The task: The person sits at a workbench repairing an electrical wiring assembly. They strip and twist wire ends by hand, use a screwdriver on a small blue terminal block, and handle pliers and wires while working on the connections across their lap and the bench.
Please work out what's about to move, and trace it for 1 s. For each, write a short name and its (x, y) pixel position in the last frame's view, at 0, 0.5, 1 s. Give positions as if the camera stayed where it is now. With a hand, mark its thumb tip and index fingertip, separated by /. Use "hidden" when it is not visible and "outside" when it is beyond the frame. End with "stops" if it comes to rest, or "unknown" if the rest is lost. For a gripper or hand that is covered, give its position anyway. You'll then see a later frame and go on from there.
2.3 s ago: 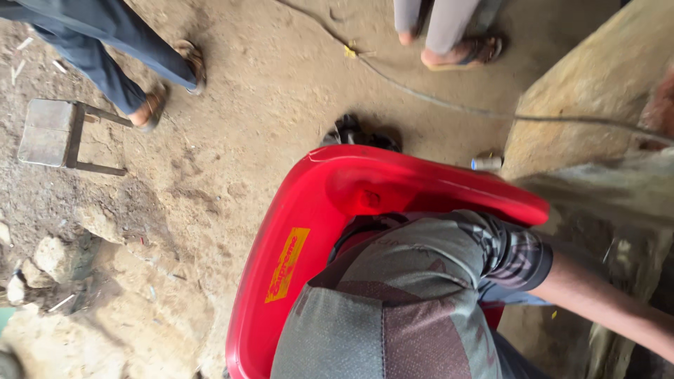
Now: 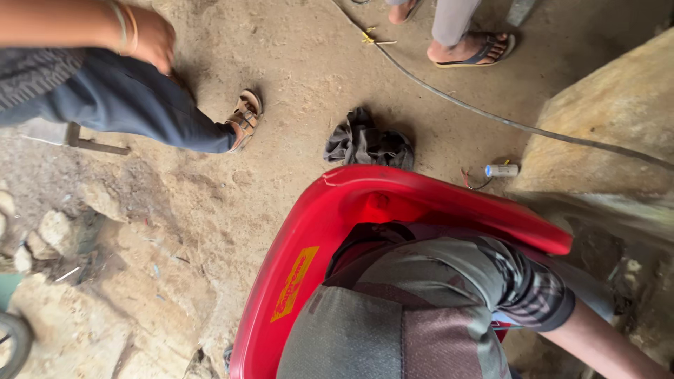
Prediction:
left hand: (259, 78)/(257, 75) outside outside

